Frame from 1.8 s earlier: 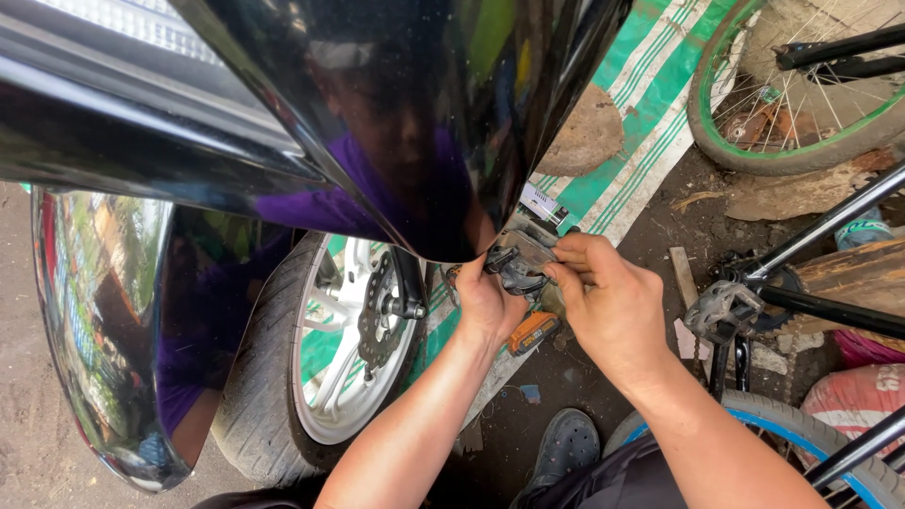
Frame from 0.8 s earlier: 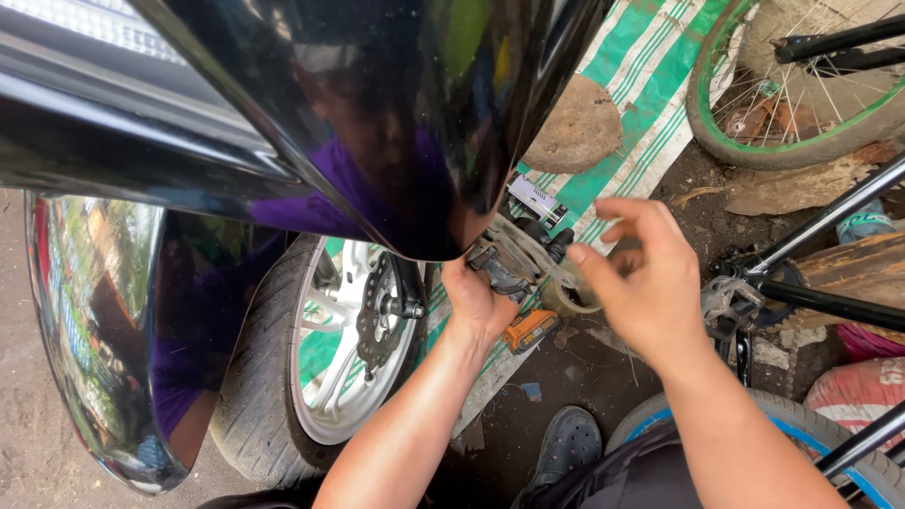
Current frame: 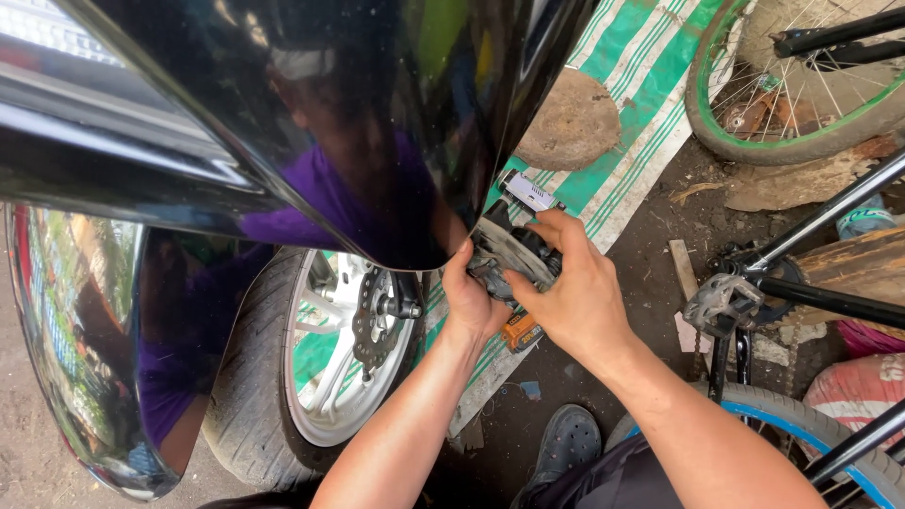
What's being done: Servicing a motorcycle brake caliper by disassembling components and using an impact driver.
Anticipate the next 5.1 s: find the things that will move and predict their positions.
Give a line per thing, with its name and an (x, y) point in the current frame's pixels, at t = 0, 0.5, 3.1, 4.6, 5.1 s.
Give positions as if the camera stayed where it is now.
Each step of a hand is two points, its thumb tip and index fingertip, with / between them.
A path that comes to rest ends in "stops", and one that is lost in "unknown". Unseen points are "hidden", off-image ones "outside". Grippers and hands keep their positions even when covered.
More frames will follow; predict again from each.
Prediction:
black brake caliper with gray bracket: (512, 259) (513, 243) hidden (445, 218) (455, 213)
left hand: (461, 233)/(498, 227) (520, 252)/(496, 224) unknown
right hand: (513, 280)/(544, 213) (525, 256)/(557, 200) outside (467, 282)/(477, 270) (478, 274)/(486, 262)

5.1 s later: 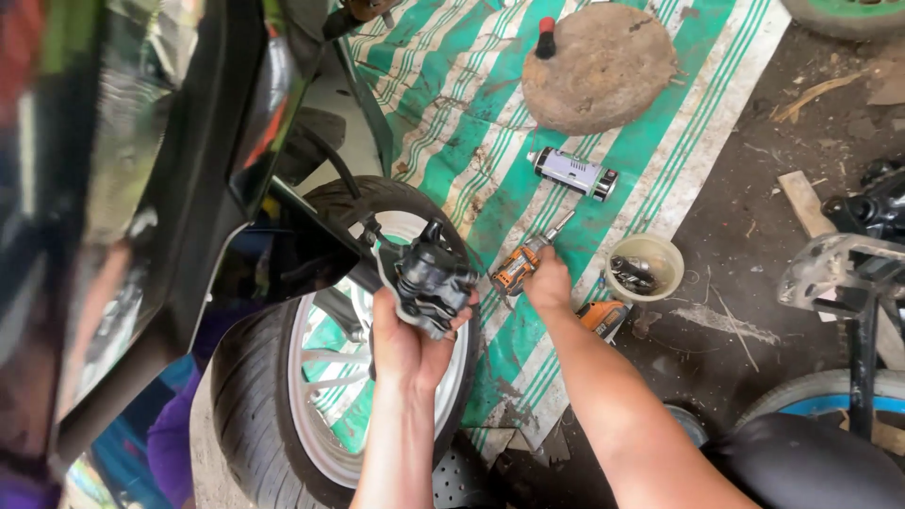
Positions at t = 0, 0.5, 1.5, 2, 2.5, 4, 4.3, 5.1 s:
black brake caliper with gray bracket: (428, 280) (430, 295) (457, 286) (452, 278) (411, 307) (407, 306) (407, 305) (401, 315)
left hand: (400, 271)/(429, 271) (403, 282)/(425, 281) (430, 282)/(440, 280) (448, 292)/(446, 280) (388, 306)/(403, 308) (399, 318)/(407, 303) (397, 316)/(406, 299) (385, 323)/(385, 316)
right hand: (532, 274)/(540, 258) (562, 209)/(568, 161) (494, 330)/(508, 283) (498, 321)/(513, 263) (488, 328)/(491, 277) (503, 280)/(516, 253) (501, 284)/(512, 257) (498, 295)/(505, 262)

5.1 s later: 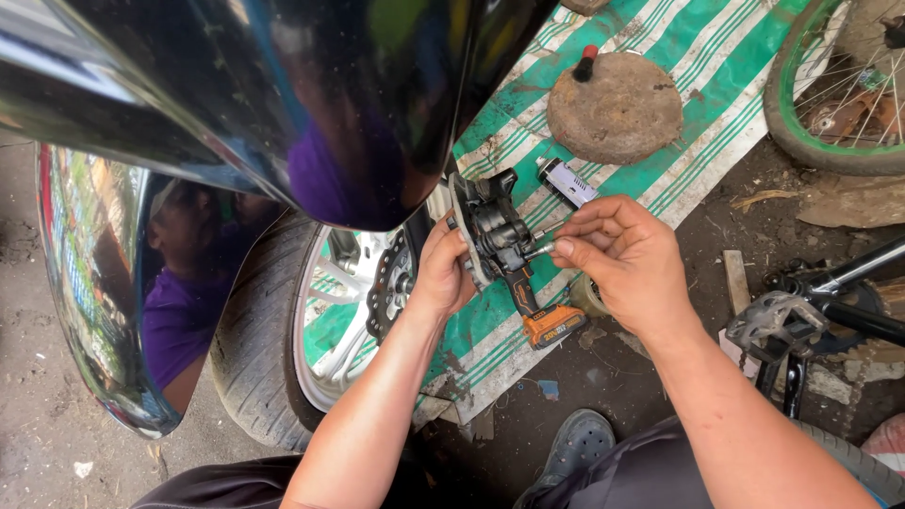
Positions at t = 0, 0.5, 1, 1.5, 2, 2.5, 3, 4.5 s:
black brake caliper with gray bracket: (491, 229) (491, 230) (492, 230) (495, 230) (496, 230) (496, 234) (493, 234) (488, 205)
orange cordless impact driver: (527, 296) (527, 296) (527, 296) (527, 296) (527, 296) (527, 296) (527, 296) (516, 278)
left hand: (476, 231)/(474, 227) (476, 230)/(477, 225) (478, 231)/(475, 228) (488, 227)/(473, 229) (485, 232)/(478, 230) (484, 233)/(477, 228) (481, 238)/(491, 214) (474, 216)/(485, 197)
right hand: (563, 242)/(577, 219) (557, 248)/(567, 220) (557, 248)/(565, 221) (550, 256)/(554, 228) (544, 255)/(547, 233) (541, 251)/(539, 258) (535, 251)/(549, 287) (498, 287)/(526, 260)

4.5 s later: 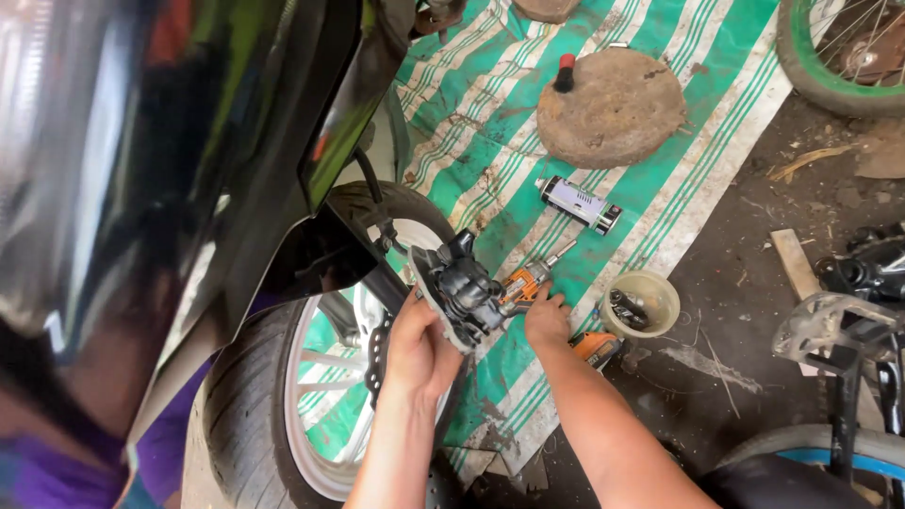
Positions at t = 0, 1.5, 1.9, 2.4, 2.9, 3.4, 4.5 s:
black brake caliper with gray bracket: (460, 290) (427, 320) (427, 312) (438, 321) stops
orange cordless impact driver: (547, 301) (708, 502) (690, 502) outside outside stops
left hand: (445, 306)/(454, 281) (396, 318)/(419, 303) (391, 309)/(414, 307) (403, 321)/(425, 299) (405, 323)/(426, 296) (409, 318)/(428, 298) (387, 303)/(440, 273)
right hand: (527, 318)/(553, 283) outside/(656, 428) outside/(640, 425) outside/(620, 425) outside/(621, 427) outside/(620, 420) outside/(614, 424)

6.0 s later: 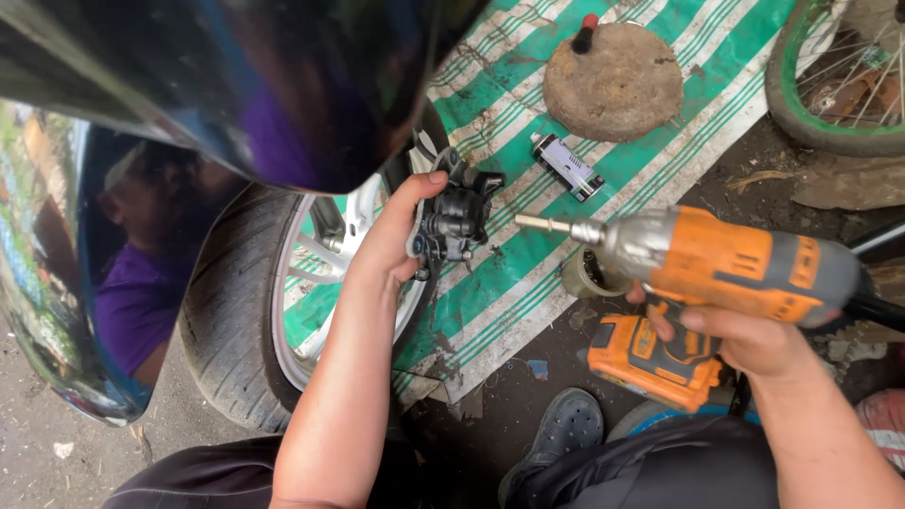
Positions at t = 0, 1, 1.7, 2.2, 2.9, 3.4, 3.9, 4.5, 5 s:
black brake caliper with gray bracket: (451, 215) (473, 182) (509, 226) (500, 230) (510, 212) (505, 219) (500, 222) (521, 216) (526, 217)
orange cordless impact driver: (696, 293) (518, 248) (533, 290) stops
left hand: (428, 176)/(455, 188) (431, 148)/(469, 155) (504, 257)/(486, 206) (475, 195)/(462, 193) (530, 270)/(498, 180) (511, 263)/(488, 189) (521, 252)/(475, 213) (509, 266)/(485, 200) (505, 251)/(499, 222)
right hand: (691, 317)/(660, 252) (497, 254)/(521, 232) (542, 284)/(571, 200) (509, 249)/(497, 200) (523, 188)/(517, 203) (512, 193)/(497, 201) (494, 221)/(496, 209) (532, 231)/(515, 202) (541, 258)/(517, 206)

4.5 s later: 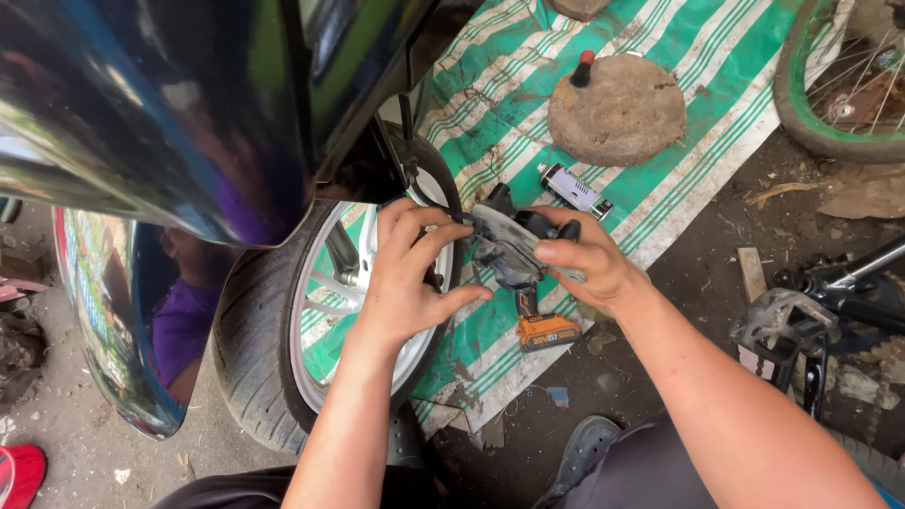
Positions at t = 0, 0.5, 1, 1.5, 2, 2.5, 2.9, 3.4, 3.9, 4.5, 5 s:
black brake caliper with gray bracket: (512, 240) (518, 241) (518, 242) (511, 240) (506, 244) (512, 242) (508, 255) (511, 259) (504, 257) (500, 237) (505, 237)
left hand: (501, 289)/(474, 229) (500, 273)/(491, 247) (505, 272)/(492, 254) (529, 273)/(481, 232) (516, 277)/(479, 238) (483, 260)/(476, 235) (483, 257)/(489, 236) (478, 255)/(472, 249) (476, 251)/(461, 258) (462, 241)/(452, 241) (476, 243)/(458, 246)
right hand: (522, 255)/(508, 227) (535, 279)/(513, 230) (536, 280)/(515, 228) (505, 245)/(504, 224) (501, 249)/(504, 230) (525, 267)/(510, 229) (518, 280)/(500, 243) (516, 279)/(499, 245) (513, 279)/(497, 246) (544, 267)/(525, 214) (547, 259)/(528, 210)

